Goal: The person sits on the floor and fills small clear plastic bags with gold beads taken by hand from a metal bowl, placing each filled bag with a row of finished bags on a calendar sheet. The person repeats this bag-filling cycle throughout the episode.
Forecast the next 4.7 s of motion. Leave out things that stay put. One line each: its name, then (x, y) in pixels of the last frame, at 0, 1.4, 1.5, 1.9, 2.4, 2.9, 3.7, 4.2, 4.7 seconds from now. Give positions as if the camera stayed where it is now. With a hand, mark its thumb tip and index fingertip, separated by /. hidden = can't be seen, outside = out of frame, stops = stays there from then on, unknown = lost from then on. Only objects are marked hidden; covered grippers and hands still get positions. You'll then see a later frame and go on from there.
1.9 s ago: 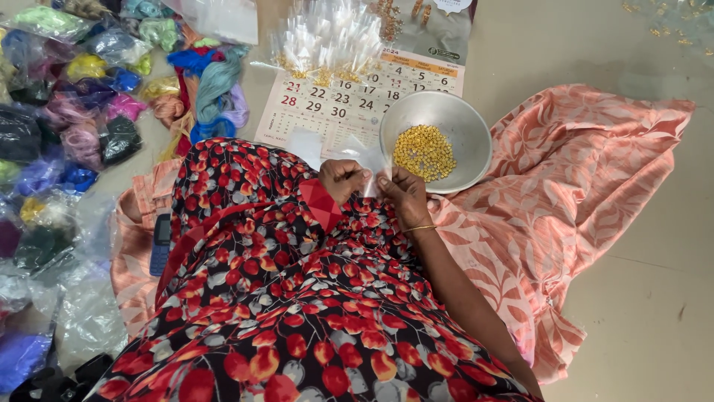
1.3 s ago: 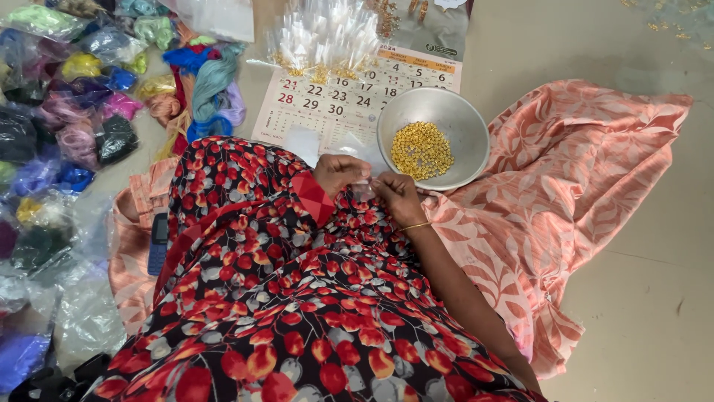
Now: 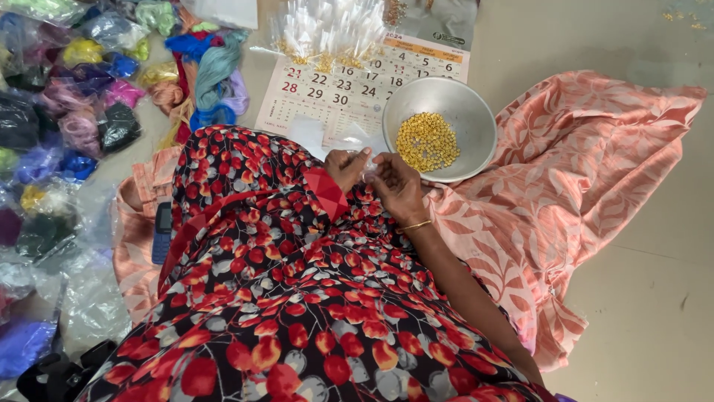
small clear plastic bag: (369, 168) (379, 177) (381, 174) (371, 176) (381, 180) (380, 173) (382, 183) (395, 171) (384, 162)
left hand: (367, 149)/(357, 176) (390, 186)/(378, 165) (389, 181)/(379, 168) (353, 145)/(349, 134) (376, 167)/(381, 169) (372, 161)/(377, 158) (405, 192)/(384, 169) (392, 195)/(387, 169) (381, 167)/(381, 164)
right hand: (368, 178)/(374, 162) (385, 167)/(392, 181) (383, 169)/(391, 183) (385, 176)/(394, 182) (380, 177)/(382, 177) (379, 172)/(378, 176) (390, 171)/(383, 179) (395, 171)/(386, 178) (388, 172)/(384, 185)

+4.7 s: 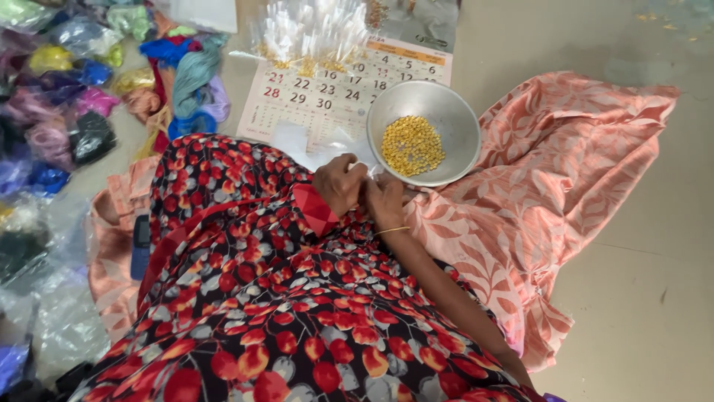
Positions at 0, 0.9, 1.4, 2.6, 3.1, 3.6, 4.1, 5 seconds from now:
small clear plastic bag: (364, 169) (384, 109) (392, 123) (395, 136) (391, 137) (396, 121) (385, 135) (291, 40)
left hand: (361, 173)/(361, 170) (375, 102)/(382, 101) (380, 125)/(389, 116) (401, 149)/(399, 134) (393, 117)/(394, 121) (387, 126)/(390, 121) (385, 139)/(382, 137) (151, 28)/(166, 35)
right hand: (369, 178)/(365, 191) (392, 160)/(394, 151) (432, 130)/(420, 126) (408, 126)/(417, 109) (400, 150)/(396, 143) (409, 132)/(408, 129) (388, 132)/(388, 131) (292, 55)/(291, 58)

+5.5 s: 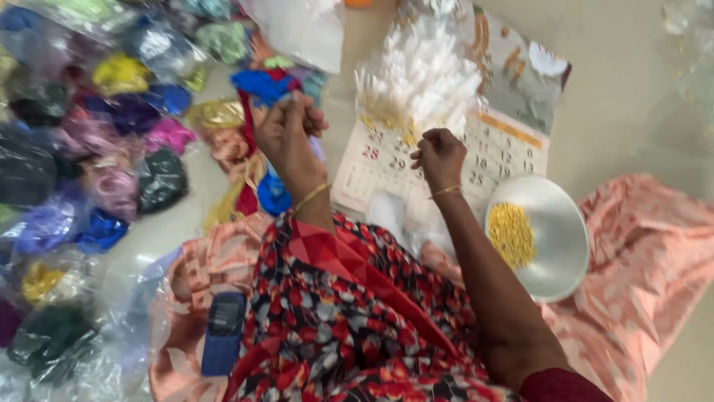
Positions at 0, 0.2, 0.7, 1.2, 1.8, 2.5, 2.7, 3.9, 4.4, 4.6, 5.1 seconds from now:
small clear plastic bag: hidden hidden hidden hidden hidden (440, 245) (452, 254) (462, 265) (468, 279) stops
left hand: (294, 93)/(306, 102) (354, 106)/(359, 118) (452, 243)/(454, 228) (431, 241)/(430, 231) (459, 258)/(460, 238) (437, 231)/(439, 231) (449, 245)/(445, 248) (445, 250)/(445, 250) (467, 263)/(456, 268) (457, 255)/(452, 262) (456, 267)/(457, 267)
right hand: (420, 142)/(422, 137) (457, 248)/(455, 245) (466, 317)/(464, 309) (483, 314)/(484, 297) (451, 307)/(455, 310) (453, 308)/(455, 307) (461, 300)/(454, 296) (489, 284)/(480, 272) (474, 285)/(473, 292) (478, 281)/(481, 293) (484, 282)/(473, 286)

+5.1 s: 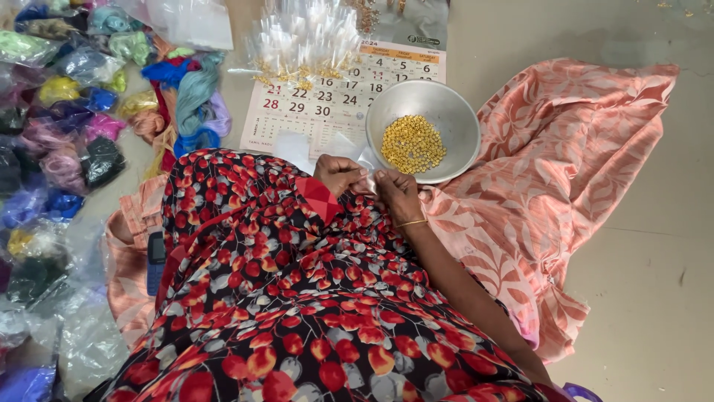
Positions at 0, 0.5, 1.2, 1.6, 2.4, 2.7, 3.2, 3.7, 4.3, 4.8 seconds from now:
small clear plastic bag: (368, 180) (377, 166) (374, 171) (366, 174) (372, 177) (369, 178) (374, 179) (388, 159) (379, 97) (391, 92)
left hand: (363, 171)/(366, 172) (367, 165)/(356, 180) (369, 170)/(368, 153) (355, 162)/(356, 162) (376, 173)/(363, 179) (369, 170)/(364, 175) (364, 175)/(368, 174) (375, 165)/(378, 159) (362, 95)/(375, 90) (379, 97)/(380, 87)
right hand: (379, 173)/(371, 180) (380, 176)/(380, 183) (381, 168)/(385, 186) (374, 179)/(372, 183) (365, 185)/(366, 183) (366, 185)/(371, 190) (381, 173)/(389, 184) (381, 171)/(388, 182) (406, 160)/(409, 135) (395, 156)/(390, 149)

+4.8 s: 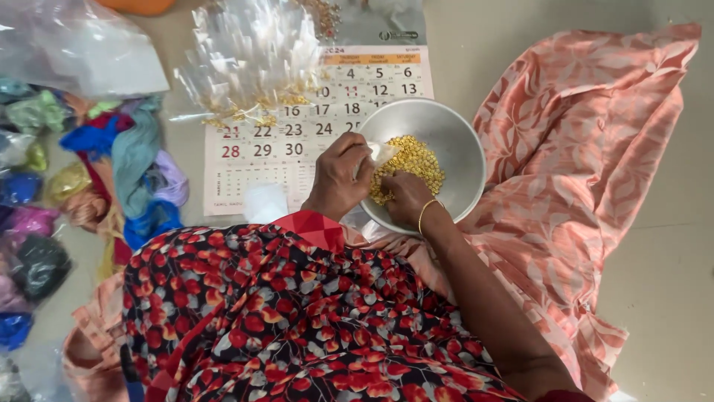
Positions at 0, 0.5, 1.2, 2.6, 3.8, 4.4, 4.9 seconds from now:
small clear plastic bag: (380, 154) (383, 177) (391, 182) (393, 190) (259, 96) hidden hidden
left hand: (369, 161)/(369, 152) (379, 177)/(378, 172) (387, 193)/(382, 190) (388, 180)/(385, 180) (124, 140)/(135, 141) (136, 123)/(150, 126) (383, 189)/(375, 180)
right hand: (391, 200)/(385, 192) (410, 177)/(403, 171) (416, 178)/(401, 166) (404, 194)/(396, 180) (263, 113)/(262, 114) (323, 177)/(316, 173) (375, 253)/(377, 245)

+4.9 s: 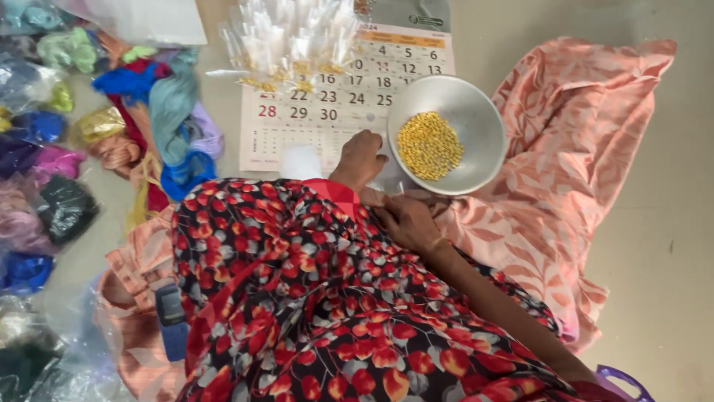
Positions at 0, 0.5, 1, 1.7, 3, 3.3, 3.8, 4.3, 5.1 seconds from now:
small clear plastic bag: hidden (393, 186) (387, 180) (395, 188) (406, 170) (377, 116) (386, 96) (417, 116) (431, 134)
left hand: (386, 155)/(379, 145) (389, 186)/(387, 182) (373, 173)/(372, 178) (393, 177)/(372, 196) (397, 181)/(406, 174) (371, 121)/(380, 117) (375, 100)/(383, 92) (409, 122)/(420, 112) (428, 146)/(431, 135)
right hand: (380, 212)/(381, 205) (378, 221)/(377, 214) (405, 192)/(402, 179) (401, 202)/(403, 186) (411, 176)/(417, 183) (420, 150)/(423, 130) (413, 160)/(409, 129) (443, 131)/(435, 128) (464, 123)/(454, 114)

